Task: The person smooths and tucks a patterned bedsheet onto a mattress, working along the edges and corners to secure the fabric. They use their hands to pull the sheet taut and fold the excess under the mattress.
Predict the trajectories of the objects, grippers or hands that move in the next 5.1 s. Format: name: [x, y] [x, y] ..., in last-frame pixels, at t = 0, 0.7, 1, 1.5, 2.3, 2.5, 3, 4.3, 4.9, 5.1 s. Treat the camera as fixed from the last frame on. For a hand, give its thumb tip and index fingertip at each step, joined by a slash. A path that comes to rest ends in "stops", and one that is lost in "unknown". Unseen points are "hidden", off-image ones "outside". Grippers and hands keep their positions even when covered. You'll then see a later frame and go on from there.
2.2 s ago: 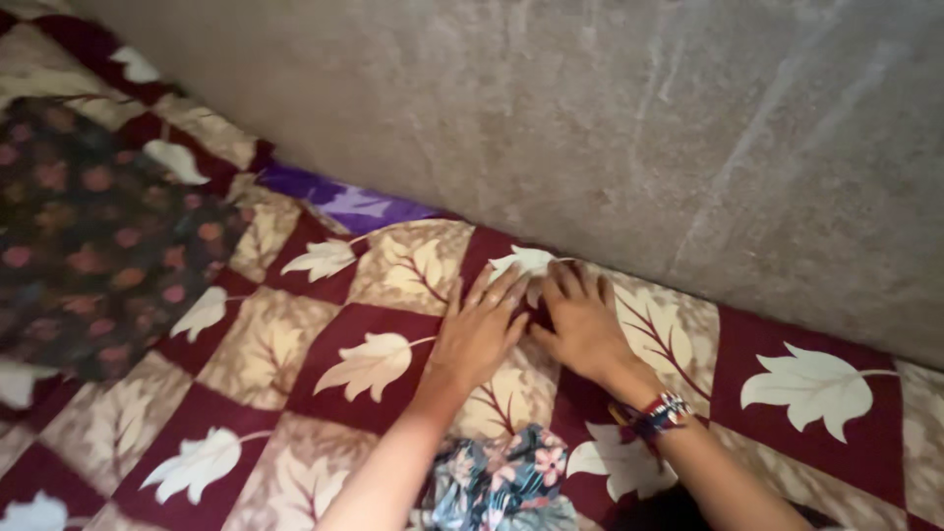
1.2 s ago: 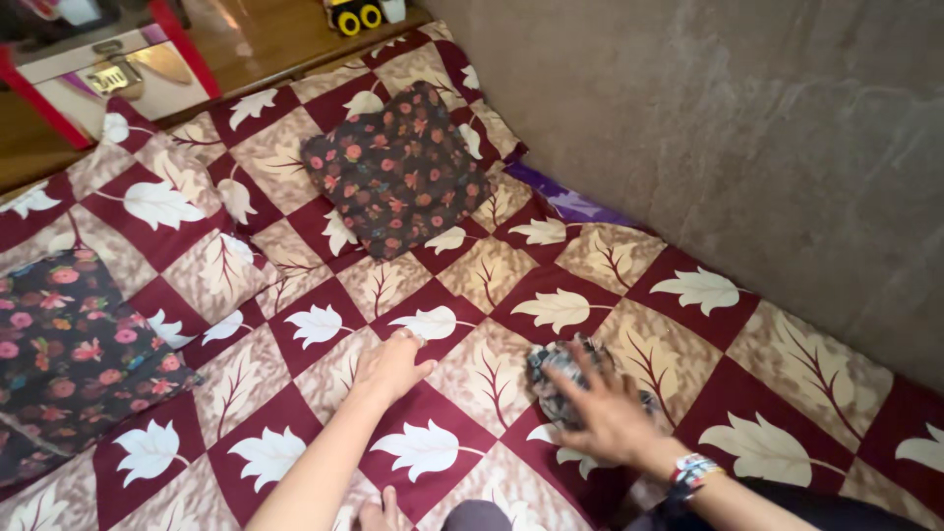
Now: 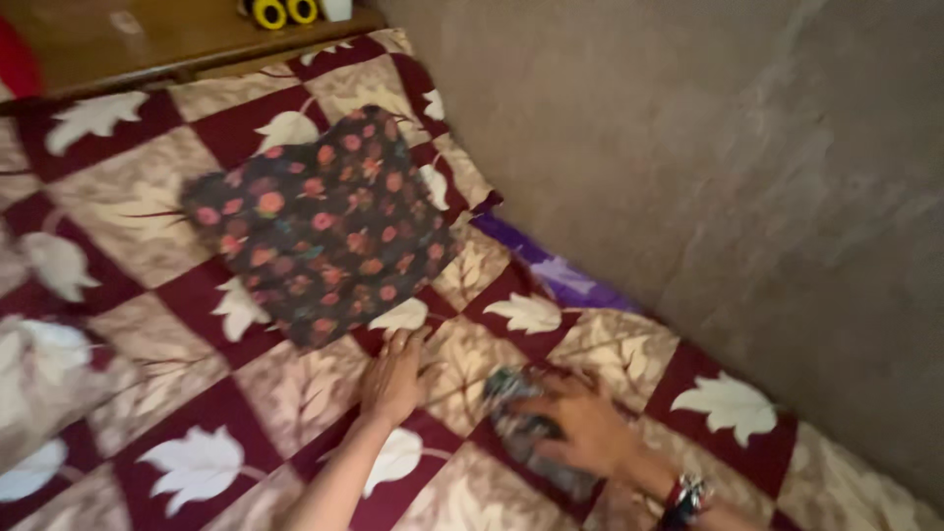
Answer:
maroon and beige leaf-patterned bedsheet: [443, 428] [498, 338] [498, 329] [520, 348] [536, 381] [537, 391] [531, 385] [365, 441] outside [249, 527]
crumpled blue-grey floral cloth: [531, 425] [558, 407] stops
left hand: [443, 366]/[426, 329] [486, 280]/[468, 255] [486, 273]/[487, 260] [504, 265]/[501, 257] [510, 263]/[507, 260] [543, 300]/[538, 288] [550, 309]/[565, 288] [297, 393]/[303, 389] [347, 399]/[340, 375] [349, 396]/[338, 372]
right hand: [536, 438]/[512, 396] [558, 297]/[559, 299] [568, 287]/[571, 287] [578, 303]/[578, 296] [577, 349]/[592, 315] [574, 342]/[583, 322] [555, 331]/[569, 297] [421, 438]/[401, 403] [366, 393]/[342, 367] [370, 393]/[349, 369]

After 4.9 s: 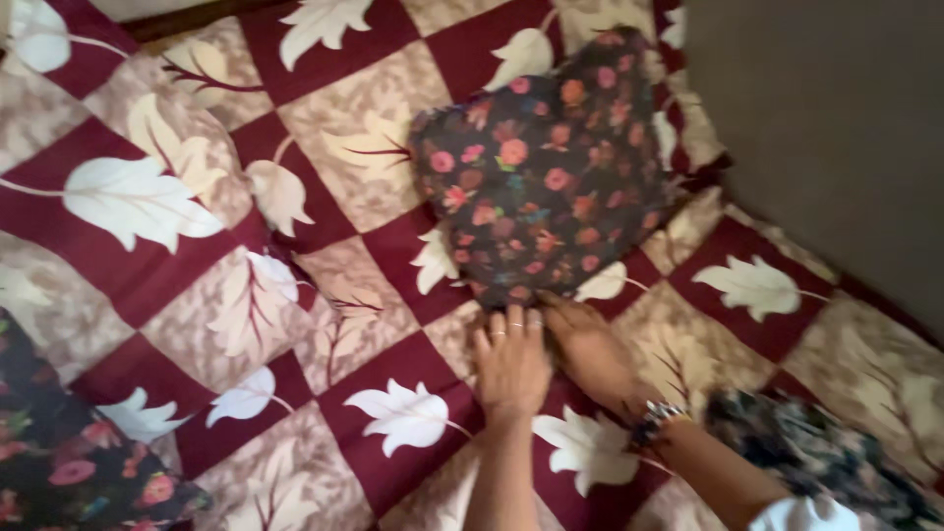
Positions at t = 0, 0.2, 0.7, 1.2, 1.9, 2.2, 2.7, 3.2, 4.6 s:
maroon and beige leaf-patterned bedsheet: [443, 428] [441, 424] [530, 448] [519, 427] [526, 446] [522, 452] [457, 488] outside outside
left hand: [533, 336]/[527, 308] [539, 336]/[531, 307] [529, 330]/[520, 296] [506, 326]/[500, 293] [503, 349]/[486, 313] [498, 368]/[479, 337] [500, 388]/[480, 357] outside outside
right hand: [558, 340]/[541, 306] [562, 341]/[547, 311] [556, 334]/[545, 303] [524, 305]/[519, 294] [518, 324]/[508, 318] [516, 352]/[494, 331] [508, 362]/[483, 340] [484, 442]/[445, 413] outside

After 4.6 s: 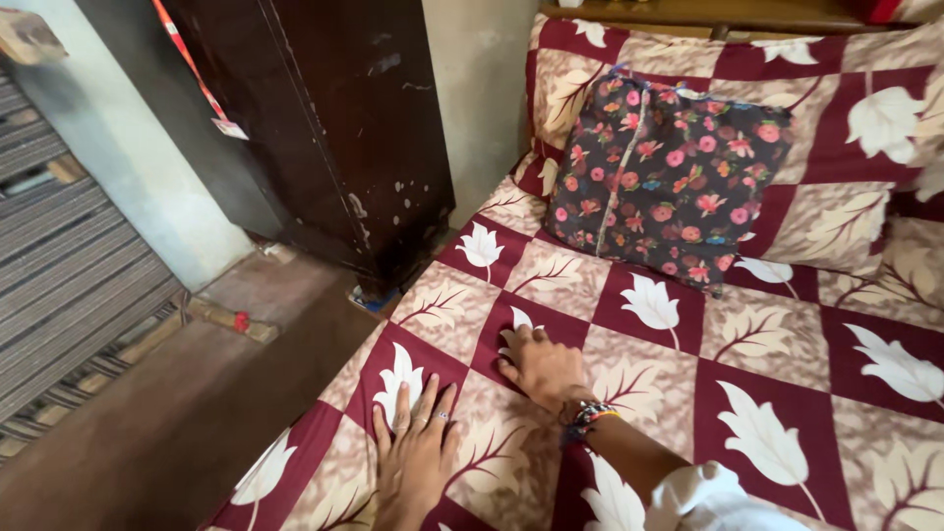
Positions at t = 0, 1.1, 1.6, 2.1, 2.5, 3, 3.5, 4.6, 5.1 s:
maroon and beige leaf-patterned bedsheet: [619, 406] [585, 405] [592, 370] [612, 433] [612, 433] [612, 433] [612, 433] [564, 378] [557, 369]
left hand: [458, 429]/[449, 385] [444, 408]/[436, 365] [441, 403]/[436, 364] [364, 215]/[356, 167] [163, 136]/[176, 91] outside [95, 291]/[110, 262] [459, 316]/[438, 324] [448, 335]/[436, 301]
right hand: [504, 361]/[524, 336] [505, 342]/[516, 352] [498, 341]/[507, 347] [531, 164]/[540, 175] [503, 106]/[516, 137] [455, 147]/[475, 173] [495, 253]/[495, 259] [480, 286]/[495, 297] [515, 299]/[535, 315]

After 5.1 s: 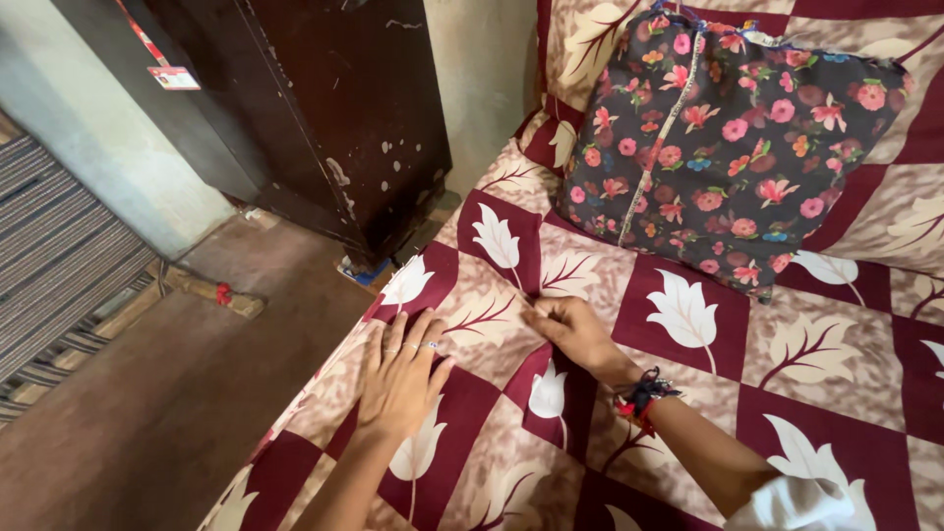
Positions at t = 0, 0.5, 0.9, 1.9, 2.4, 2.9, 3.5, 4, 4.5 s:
maroon and beige leaf-patterned bedsheet: [575, 406] [570, 395] [567, 395] [616, 419] [619, 415] [689, 454] [741, 472] [745, 498] outside
left hand: [450, 359]/[437, 319] [376, 324]/[349, 292] [349, 331]/[342, 326] [375, 338]/[372, 319] [447, 314]/[428, 282] [569, 405]/[565, 361] [639, 440]/[639, 386] [643, 480]/[643, 426] [619, 438]/[610, 369]
right hand: [526, 317]/[548, 334] [562, 307]/[581, 298] [604, 303]/[617, 304] [714, 328]/[729, 345] [749, 353]/[787, 361] [822, 383]/[837, 390] [891, 454]/[915, 454] outside outside

